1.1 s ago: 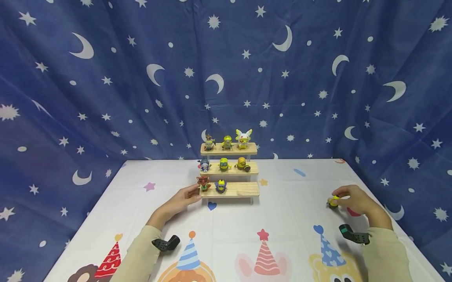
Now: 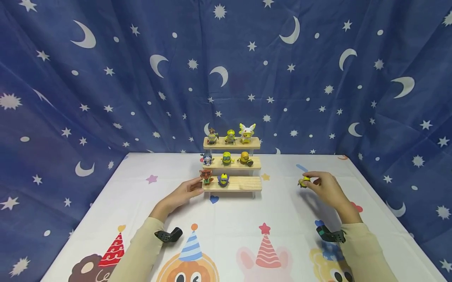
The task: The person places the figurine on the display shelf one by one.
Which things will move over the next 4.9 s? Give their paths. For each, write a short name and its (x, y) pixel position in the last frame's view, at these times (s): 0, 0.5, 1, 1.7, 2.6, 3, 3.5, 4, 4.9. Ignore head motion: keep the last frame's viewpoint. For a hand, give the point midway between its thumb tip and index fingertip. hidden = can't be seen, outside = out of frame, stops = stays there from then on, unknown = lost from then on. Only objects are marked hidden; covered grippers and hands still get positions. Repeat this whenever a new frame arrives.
small yellow and black figurine: (304, 182) (287, 170) (269, 170) (250, 174) (247, 178) stops
right hand: (303, 179) (286, 168) (266, 167) (247, 171) (243, 176) (242, 176) (242, 177) (242, 177) (248, 172)

